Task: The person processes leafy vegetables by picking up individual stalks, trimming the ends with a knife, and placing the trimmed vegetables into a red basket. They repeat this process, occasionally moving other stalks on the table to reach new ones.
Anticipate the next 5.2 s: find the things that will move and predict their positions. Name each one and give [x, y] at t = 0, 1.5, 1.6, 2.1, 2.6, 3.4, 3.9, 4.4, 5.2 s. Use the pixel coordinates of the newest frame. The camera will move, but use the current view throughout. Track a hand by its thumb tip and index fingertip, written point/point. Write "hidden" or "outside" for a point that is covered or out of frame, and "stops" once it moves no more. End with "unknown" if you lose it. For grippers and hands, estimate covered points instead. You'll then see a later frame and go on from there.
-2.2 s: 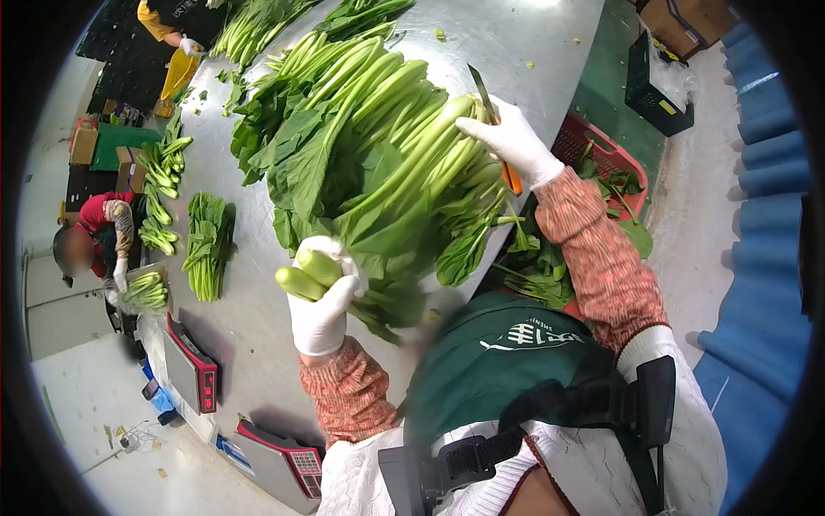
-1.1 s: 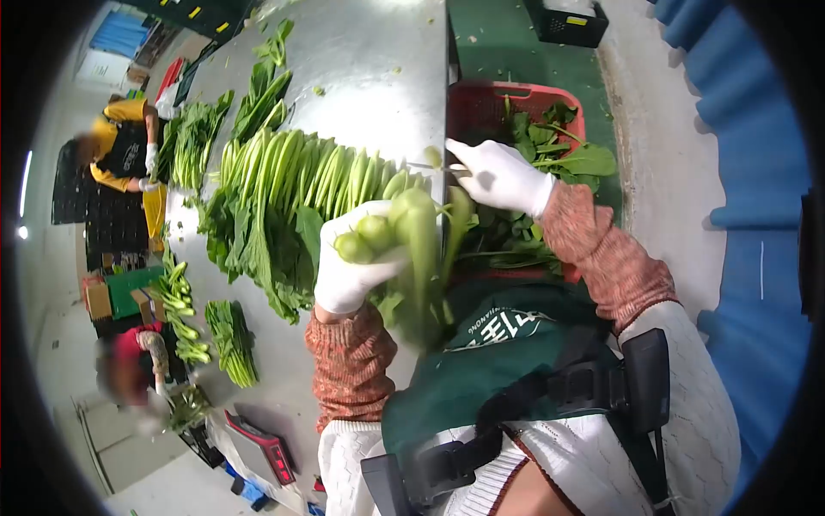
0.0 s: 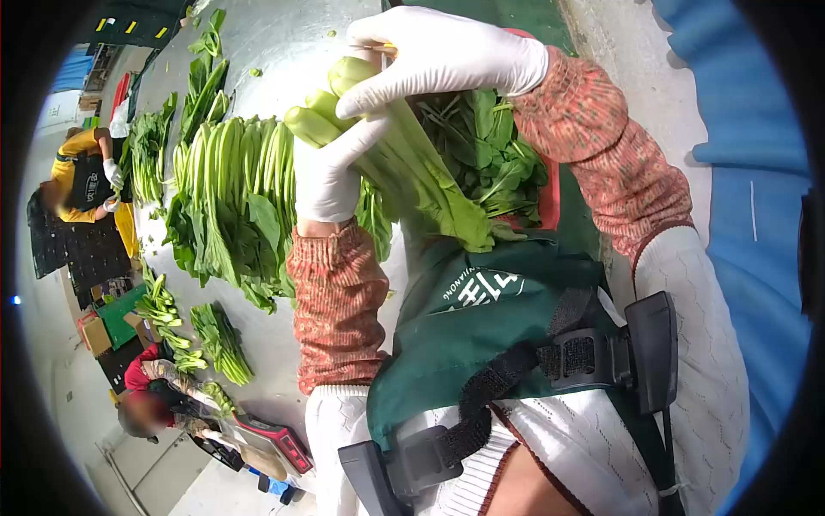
knife with orange handle: [387, 54] [420, 96] [416, 103] [331, 112] [321, 128] [440, 109] [438, 196] [357, 170] [339, 141]
bunch of leafy green stalks: [393, 161] [249, 325] [240, 333] [248, 341] stops
bunch of leafy green stalks: hidden hidden hidden hidden hidden [337, 231] [311, 265] [315, 214] [313, 232]
left hand: [380, 119]/[364, 88] [240, 381]/[242, 370] [235, 379]/[249, 368] [227, 332]/[219, 333] [285, 215]/[263, 205] [315, 203]/[310, 198] [258, 231]/[260, 223] [316, 190]/[296, 174] [324, 202]/[308, 193]
right hand: [348, 118]/[369, 73] [413, 113]/[411, 100] [405, 121]/[402, 107] [318, 129]/[325, 121] [291, 151]/[299, 145] [420, 105]/[420, 112] [404, 168]/[413, 171] [334, 204]/[323, 183] [314, 186]/[314, 177]

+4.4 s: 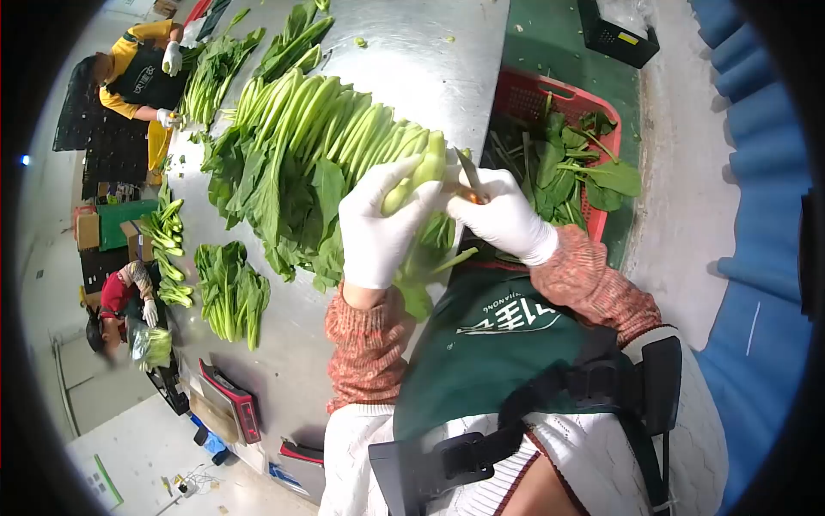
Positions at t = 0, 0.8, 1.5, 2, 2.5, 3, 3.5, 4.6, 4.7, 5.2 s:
knife with orange handle: [474, 188] [487, 159] [515, 149] [548, 126] [451, 250] [460, 206] [470, 156] [576, 167] [545, 168] [449, 205]
bunch of leafy green stalks: [419, 213] [423, 232] [431, 224] [375, 221] [291, 303] [292, 311] [331, 263] [316, 254] [304, 256] [326, 262]
left hand: [434, 191]/[416, 166] [445, 207]/[429, 191] [439, 183]/[441, 178] [263, 224]/[273, 200] [183, 343]/[190, 327] [223, 321]/[228, 315] [348, 244]/[338, 230] [203, 296]/[201, 267] [199, 310]/[197, 279] [215, 312]/[217, 286]
right hand: [441, 211]/[433, 185] [448, 189]/[444, 179] [478, 173]/[466, 167] [531, 139]/[530, 117] [410, 302]/[396, 296] [541, 208]/[532, 195] [439, 157]/[439, 151] [562, 147]/[551, 143] [526, 156]/[517, 153] [411, 165]/[406, 183]

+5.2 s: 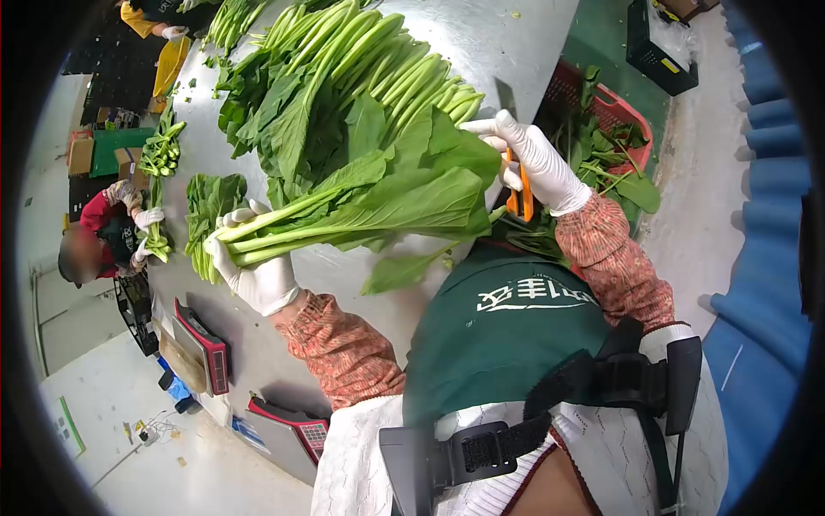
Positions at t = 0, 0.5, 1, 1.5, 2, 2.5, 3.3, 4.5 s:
knife with orange handle: [516, 174] [557, 151] [597, 208] [581, 180] [527, 209] [636, 141] [517, 111] [624, 192]
bunch of leafy green stalks: [355, 209] [358, 194] [411, 191] [450, 184] [457, 214] [327, 233] [408, 191] [350, 191]
left hand: [211, 250]/[217, 219] [241, 221]/[236, 195] [290, 206]/[268, 171] [389, 158]/[372, 131] [426, 181]/[419, 126] [290, 196]/[274, 178] [419, 187]/[408, 151] [208, 224]/[218, 190]
right hand: [489, 122]/[470, 140] [528, 120]/[506, 112] [643, 125]/[611, 88] [543, 157]/[546, 101] [497, 227]/[475, 200] [622, 148]/[613, 123] [477, 111]/[478, 108] [613, 167]/[603, 163]

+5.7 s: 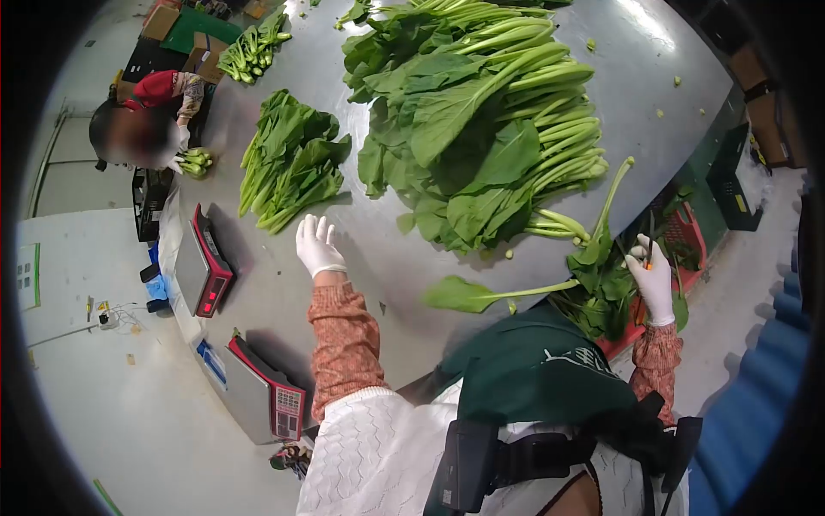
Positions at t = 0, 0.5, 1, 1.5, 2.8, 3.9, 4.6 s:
knife with orange handle: [647, 258] [655, 278] [664, 298] [622, 240] [635, 303] [611, 301] [665, 293]
bunch of leafy green stalks: hidden [516, 92] [516, 82] [512, 216] [586, 311] [570, 304] [524, 230]
left hand: [305, 215]/[304, 215] [499, 130]/[499, 93] [503, 104]/[496, 75] [475, 231]/[479, 185] [588, 324]/[588, 292] [563, 305]/[573, 281] [406, 163]/[428, 139]
right hand: [632, 257]/[640, 236] [648, 275]/[651, 250] [657, 296]/[658, 276] [602, 223]/[591, 234] [608, 317]/[604, 291] [606, 300]/[609, 273] [661, 277]/[653, 264]

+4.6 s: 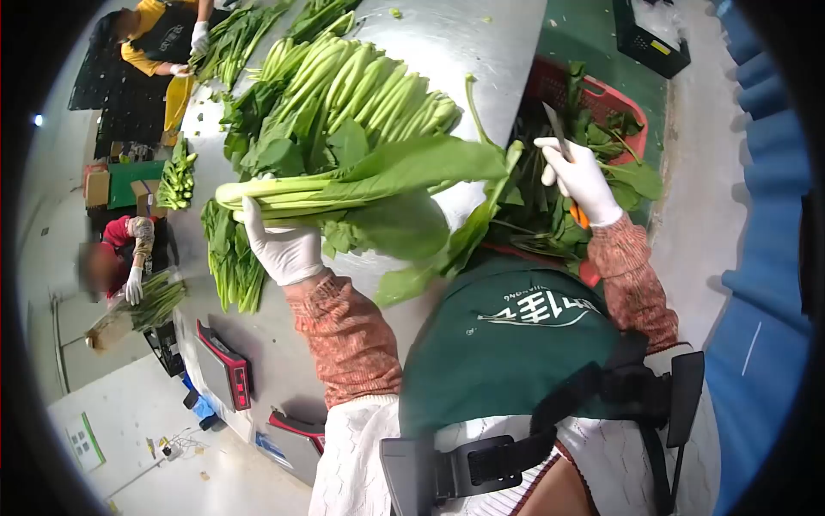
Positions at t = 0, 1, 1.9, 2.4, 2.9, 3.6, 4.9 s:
knife with orange handle: [567, 161] [543, 197] [445, 81] [508, 139] [543, 150] [591, 123] [486, 146]
bunch of leafy green stalks: [355, 193] [262, 285] [300, 230] [386, 186] [404, 202] [255, 265] [228, 245]
loose leaf with long pale stem: [419, 275] [448, 199] hidden hidden hidden hidden hidden
left hand: [242, 202]/[256, 180] [201, 354]/[192, 326] [317, 220]/[302, 199] [406, 176]/[382, 148] [438, 186]/[406, 156] [229, 254]/[222, 238] [226, 267]/[214, 268]
right hand: [548, 149]/[537, 145] [488, 203]/[488, 192] [413, 94]/[421, 94] [460, 145]/[444, 116] [520, 144]/[513, 150] [571, 124]/[566, 98] [482, 152]/[471, 126]

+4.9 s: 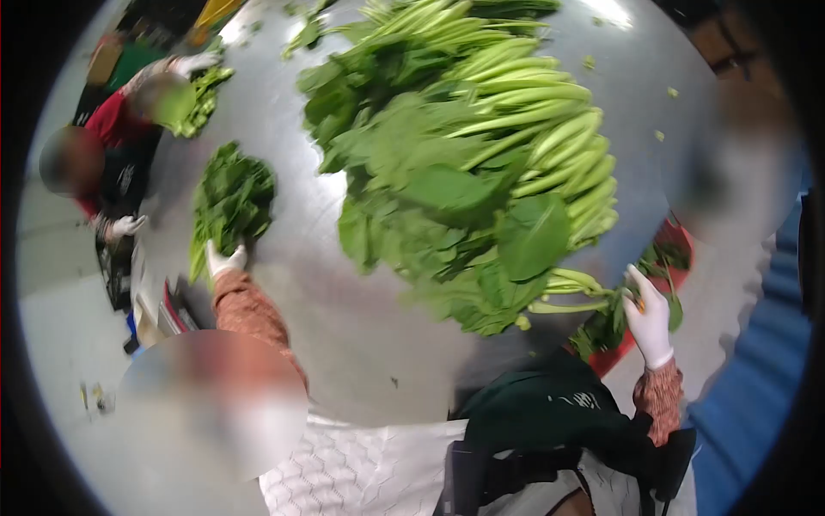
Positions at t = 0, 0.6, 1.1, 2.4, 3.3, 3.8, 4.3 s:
knife with orange handle: [637, 297] [634, 135] [644, 210] [638, 337] [704, 378] [711, 331] [626, 285]
thick leafy green stalk: hidden [495, 125] [529, 176] [613, 349] [662, 360] [616, 382] [502, 308]
left hand: [225, 242]/[209, 237] [298, 191]/[267, 178] [487, 227]/[501, 177] [647, 378]/[655, 361] [666, 379]/[678, 356] [618, 405]/[648, 355] [565, 303]/[547, 295]
right hand: [628, 296]/[633, 268] [613, 113]/[607, 105] [627, 207]/[623, 176] [647, 337]/[654, 315] [682, 388]/[691, 373] [700, 327]/[710, 304] [615, 294]/[611, 268]

